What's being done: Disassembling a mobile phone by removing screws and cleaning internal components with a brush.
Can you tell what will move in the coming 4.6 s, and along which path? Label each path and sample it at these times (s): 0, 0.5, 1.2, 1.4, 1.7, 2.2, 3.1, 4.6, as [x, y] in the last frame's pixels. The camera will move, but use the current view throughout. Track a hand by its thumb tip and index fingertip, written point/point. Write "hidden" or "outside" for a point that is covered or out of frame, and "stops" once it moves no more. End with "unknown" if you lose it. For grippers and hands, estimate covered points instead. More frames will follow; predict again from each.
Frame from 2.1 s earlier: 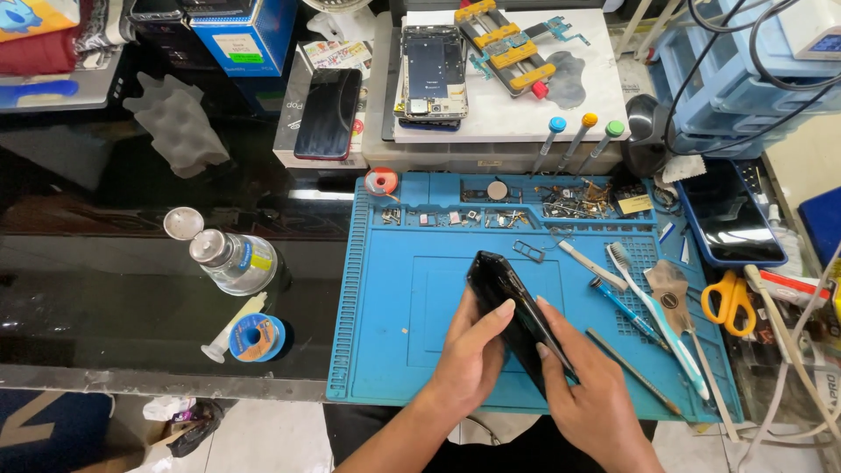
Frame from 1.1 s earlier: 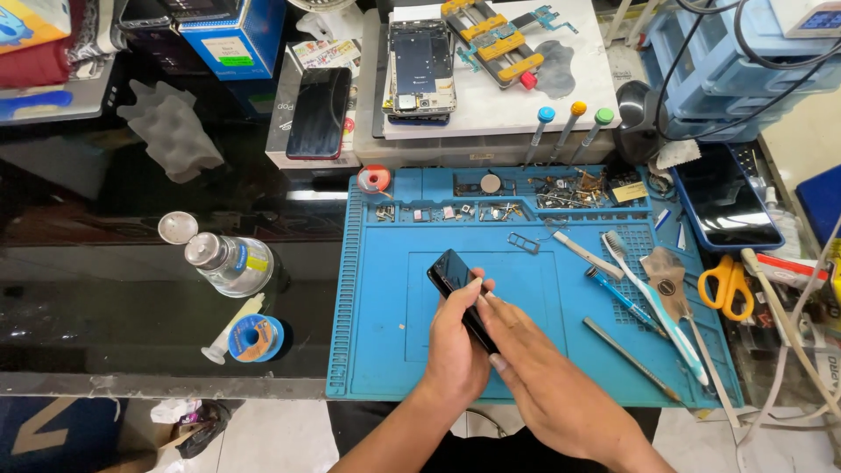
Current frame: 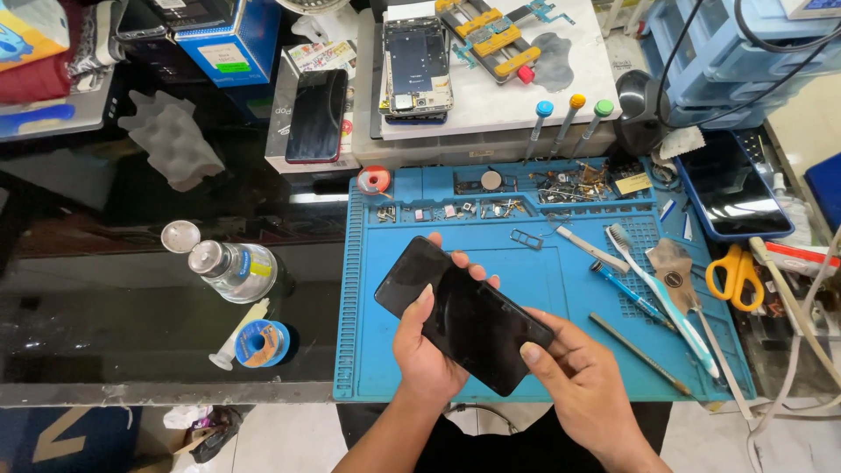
black smartphone: [464, 315] [464, 323] [514, 314] [509, 315] [503, 320] [507, 318] [509, 326] [527, 319]
left hand: [429, 289]/[437, 242] [426, 299]/[433, 253] [474, 312]/[474, 301] [480, 310]/[479, 297] [471, 312]/[476, 306] [455, 304]/[457, 297] [457, 313]/[460, 305] [524, 334]/[526, 305]
right hand: [527, 348]/[522, 311] [528, 362]/[524, 330] [557, 328]/[556, 297] [534, 320]/[532, 300] [525, 322]/[525, 306] [549, 327]/[553, 283] [548, 336]/[540, 312] [566, 325]/[563, 306]

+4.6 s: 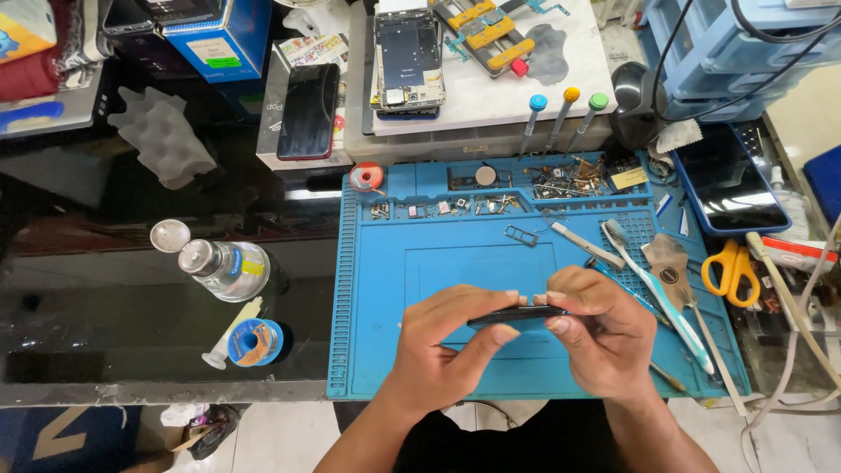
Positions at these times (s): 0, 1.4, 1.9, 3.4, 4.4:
black smartphone: [516, 315] [521, 307] [513, 311] [497, 314] [477, 305]
left hand: [512, 331]/[515, 302] [510, 326]/[482, 257] [497, 322]/[501, 302] [475, 309]/[473, 296] [457, 298]/[461, 292]
right hand: [555, 321]/[553, 303] [570, 305]/[572, 287] [532, 322]/[529, 297] [517, 321]/[519, 313] [473, 314]/[469, 291]

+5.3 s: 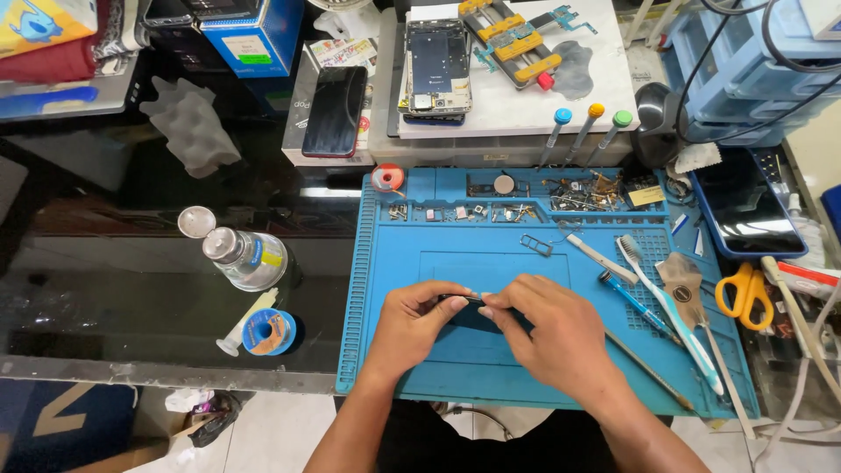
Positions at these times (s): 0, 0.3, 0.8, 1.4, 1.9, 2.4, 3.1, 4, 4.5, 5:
black smartphone: [476, 309] [473, 309] [503, 307] [521, 321] [523, 320] [530, 311] [512, 327] [510, 345] [508, 344] [501, 345]
left hand: [464, 300]/[472, 294] [475, 316]/[477, 290] [476, 310]/[478, 286] [503, 323]/[502, 298] [500, 323]/[507, 317] [492, 336]/[496, 322] [450, 327]/[453, 322] [483, 332]/[481, 319] [495, 336]/[490, 327] [476, 334]/[479, 323]
right hand: [487, 309]/[493, 307] [490, 301]/[496, 305] [518, 313]/[517, 287] [537, 330]/[544, 297] [547, 333]/[550, 295] [572, 312]/[582, 289] [569, 338]/[567, 315] [530, 348]/[528, 329] [514, 349]/[506, 322] [521, 351]/[519, 332]

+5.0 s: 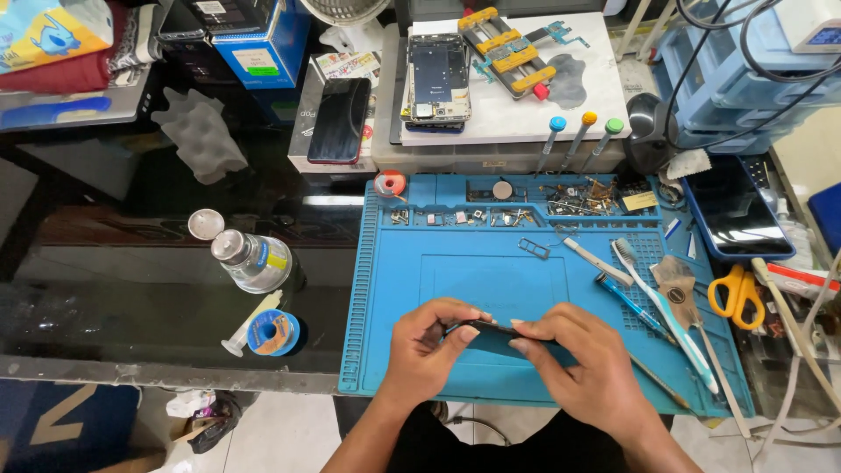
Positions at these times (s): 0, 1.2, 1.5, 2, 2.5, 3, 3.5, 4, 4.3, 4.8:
black smartphone: [499, 339] [516, 332] [512, 331] [511, 306] [506, 300] [492, 313] [487, 316] [492, 313] [483, 320] [446, 324]
left hand: [474, 328]/[478, 318] [503, 334]/[507, 316] [496, 329]/[501, 315] [494, 304]/[439, 249] [536, 303]/[451, 237] [420, 265]/[502, 267] [413, 270]/[502, 275] [425, 274]/[483, 266] [497, 315]/[454, 256] [417, 282]/[450, 258]
right hand: [518, 344]/[516, 327] [531, 338]/[532, 299] [524, 335]/[527, 316] [520, 337]/[524, 310] [521, 335]/[527, 310] [511, 362]/[504, 313] [512, 350]/[499, 314] [521, 353]/[514, 322] [503, 360]/[503, 333] [491, 368]/[486, 329]

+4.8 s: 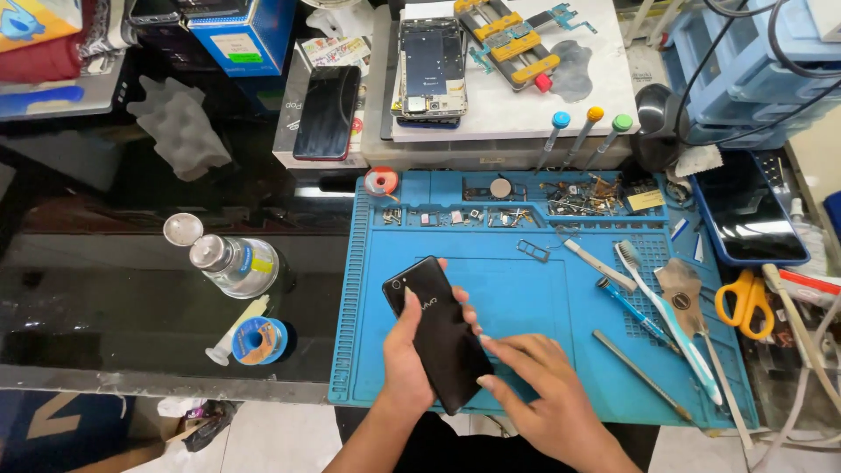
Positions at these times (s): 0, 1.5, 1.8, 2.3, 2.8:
black smartphone: [440, 335] [435, 263] [471, 282] [480, 296] [480, 295]
SIM card tray: [532, 251] [530, 247] [538, 218] [513, 266] [509, 270]
left hand: [409, 291]/[445, 264] [413, 230]/[418, 227] [486, 288]/[486, 263] [491, 303]/[500, 288] [488, 303]/[495, 286]
right hand: [487, 380]/[482, 338] [533, 254]/[538, 241] [539, 221]/[549, 211] [524, 262]/[515, 253] [516, 266]/[493, 245]

